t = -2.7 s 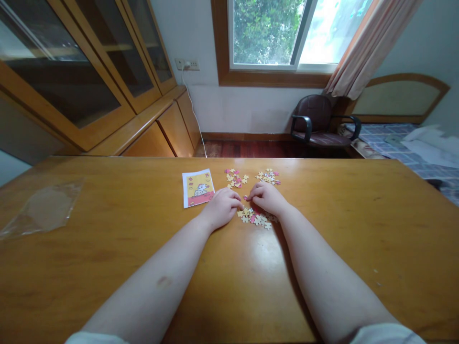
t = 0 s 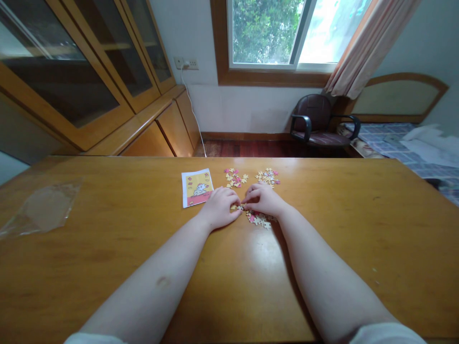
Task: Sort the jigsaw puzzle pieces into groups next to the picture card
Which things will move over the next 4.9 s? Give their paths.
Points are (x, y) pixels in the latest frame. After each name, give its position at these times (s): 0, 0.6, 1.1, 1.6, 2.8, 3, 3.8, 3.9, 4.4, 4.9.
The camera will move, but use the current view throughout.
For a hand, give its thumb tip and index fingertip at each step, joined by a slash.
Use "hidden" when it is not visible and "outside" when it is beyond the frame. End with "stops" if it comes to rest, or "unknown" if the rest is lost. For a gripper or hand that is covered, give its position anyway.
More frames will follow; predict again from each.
yellow puzzle piece: (242, 206) (243, 202) (245, 196) (246, 196) hidden hidden hidden hidden hidden hidden
pale yellow puzzle piece: hidden hidden hidden (247, 209) (247, 209) (247, 209) (249, 209) (248, 206) (245, 201) (254, 189)
left hand: (241, 209)/(239, 208) (238, 201)/(236, 203) (238, 200)/(238, 200) (233, 205)/(240, 191) (238, 205)/(243, 194) (239, 207)/(241, 192) (238, 211)/(248, 211) (237, 208)/(246, 207) (236, 205)/(244, 201) (235, 203)/(241, 200)
right hand: (244, 209)/(243, 204) (243, 204)/(243, 200) (245, 199)/(247, 200) (264, 184)/(266, 189) (248, 190)/(244, 196) (252, 186)/(250, 196) (249, 189)/(253, 202) (249, 189)/(253, 202) (247, 203)/(245, 200) (258, 189)/(257, 190)

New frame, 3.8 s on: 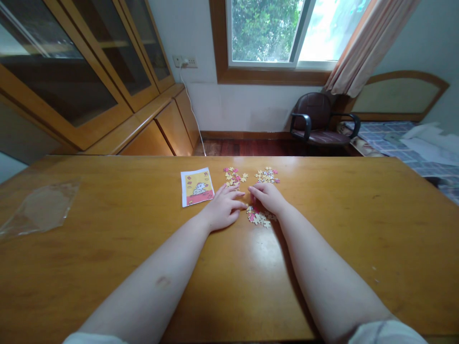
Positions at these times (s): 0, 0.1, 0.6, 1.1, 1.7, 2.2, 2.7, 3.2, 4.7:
pale yellow puzzle piece: (249, 208) (247, 205) (245, 200) (254, 187) (255, 187) hidden hidden hidden hidden
pink puzzle piece: hidden hidden (251, 217) (251, 217) (251, 214) (243, 202) (245, 199) (242, 197) hidden
pink puzzle piece: hidden hidden hidden (256, 210) (256, 210) (256, 210) (256, 210) (256, 210) (254, 190)
left hand: (238, 210)/(248, 210) (237, 207)/(246, 206) (236, 204)/(243, 200) (235, 202)/(241, 199) (239, 214)/(250, 213) (238, 206)/(243, 201) (237, 204)/(241, 199) (240, 211)/(248, 208) (244, 208)/(249, 207)
right hand: (249, 188)/(253, 201) (249, 188)/(253, 201) (247, 202)/(245, 199) (257, 187)/(257, 189) (257, 184)/(256, 186) (245, 201)/(246, 196) (252, 197)/(247, 195) (250, 195)/(247, 193) (257, 181)/(256, 185)

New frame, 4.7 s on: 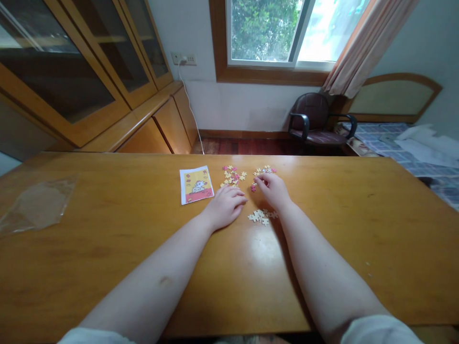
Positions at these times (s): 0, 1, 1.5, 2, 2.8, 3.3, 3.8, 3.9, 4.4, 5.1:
pink puzzle piece with pale back: hidden (250, 217) (250, 217) (250, 217) (247, 210) (239, 199) (240, 199) (240, 199) (240, 199) hidden
left hand: (243, 206)/(248, 205) (241, 203)/(245, 203) (240, 202)/(245, 202) (243, 207)/(247, 207) (247, 210)/(245, 212) (237, 200)/(234, 203) (239, 200)/(239, 202) (239, 200)/(239, 202) (240, 201)/(240, 202) (245, 213)/(253, 203)
right hand: (256, 179)/(255, 183) (261, 196)/(260, 183) (255, 222)/(252, 217) (259, 199)/(261, 200) (263, 192)/(261, 193) (257, 218)/(257, 214) (260, 200)/(259, 201) (259, 203)/(258, 203) (266, 202)/(258, 206) (260, 209)/(254, 206)

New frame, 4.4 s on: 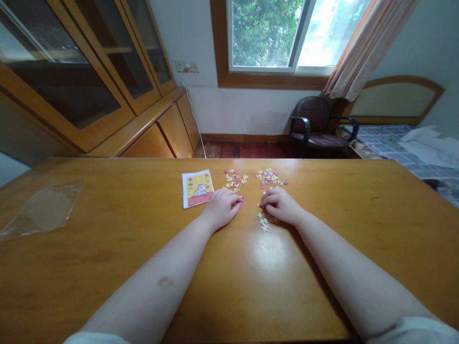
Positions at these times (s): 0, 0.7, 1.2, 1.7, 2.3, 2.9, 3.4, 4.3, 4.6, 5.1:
pink puzzle piece with pale back: hidden (260, 215) (258, 208) (257, 200) hidden hidden hidden hidden hidden hidden
puzzle piece with pale back: (265, 226) (265, 226) (265, 226) (265, 226) (265, 226) (265, 226) (259, 213) hidden hidden hidden
yellow puzzle piece: hidden hidden hidden hidden hidden (269, 218) (269, 218) (268, 215) (266, 203) (260, 205)
left hand: (241, 204)/(241, 205) (246, 217)/(254, 206) (243, 208)/(247, 204) (242, 208)/(248, 205) (244, 215)/(251, 201) (245, 212)/(249, 200) (243, 210)/(249, 201) (244, 209)/(248, 209) stops
right hand: (267, 206)/(260, 210) (261, 212)/(255, 209) (259, 209)/(258, 209) (261, 200)/(262, 203) (261, 222)/(258, 218) (261, 206)/(261, 206) (257, 214)/(259, 211) (270, 226)/(265, 215) (263, 208)/(269, 207) (274, 227)/(267, 214)

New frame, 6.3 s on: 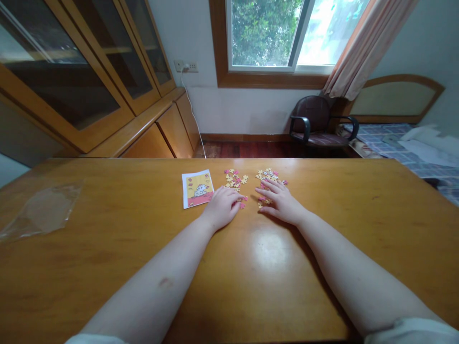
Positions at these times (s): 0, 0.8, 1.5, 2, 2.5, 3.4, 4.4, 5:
picture card: (198, 189) (198, 189) (198, 189) (198, 189) (198, 189) (210, 192) (196, 192) (196, 192)
pile of yellow and pink puzzle pieces: (235, 182) (235, 182) (235, 182) (232, 188) (236, 201) (249, 221) stops
pile of white, yellow and pink puzzle pieces: (270, 183) (271, 183) (269, 177) (269, 179) (269, 179) (268, 179) (251, 174) (248, 175)
left hand: (240, 203)/(245, 201) (238, 201)/(240, 193) (240, 204)/(234, 184) (232, 191)/(223, 180) (233, 192)/(226, 180) (235, 196)/(226, 182) (238, 201)/(239, 190) (246, 226)/(248, 198)
right hand: (261, 210)/(256, 194) (258, 200)/(268, 178) (258, 181)/(269, 166) (226, 189)/(227, 170) (228, 201)/(218, 188) (261, 190)/(272, 171) (244, 181)/(244, 167) (258, 176)/(259, 164)

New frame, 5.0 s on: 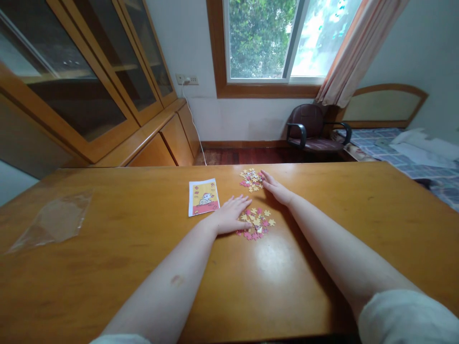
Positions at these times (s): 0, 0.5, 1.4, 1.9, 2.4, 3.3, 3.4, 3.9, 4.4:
pile of yellow and pink puzzle pieces: (256, 224) (254, 222) (253, 214) (258, 213) stops
left hand: (253, 228)/(253, 201) (257, 237)/(254, 203) (244, 231)/(248, 201) (248, 220)/(248, 200) (248, 215)/(253, 214) (275, 263)/(267, 229) (275, 264)/(263, 230) (270, 256)/(256, 222) (271, 255)/(256, 223)
right hand: (261, 180)/(261, 169) (256, 234)/(252, 207) (262, 224)/(259, 200) (274, 200)/(270, 200) (269, 205)/(264, 202) (277, 251)/(275, 252) (273, 246)/(269, 249) (271, 230)/(269, 234) (272, 227)/(269, 232)

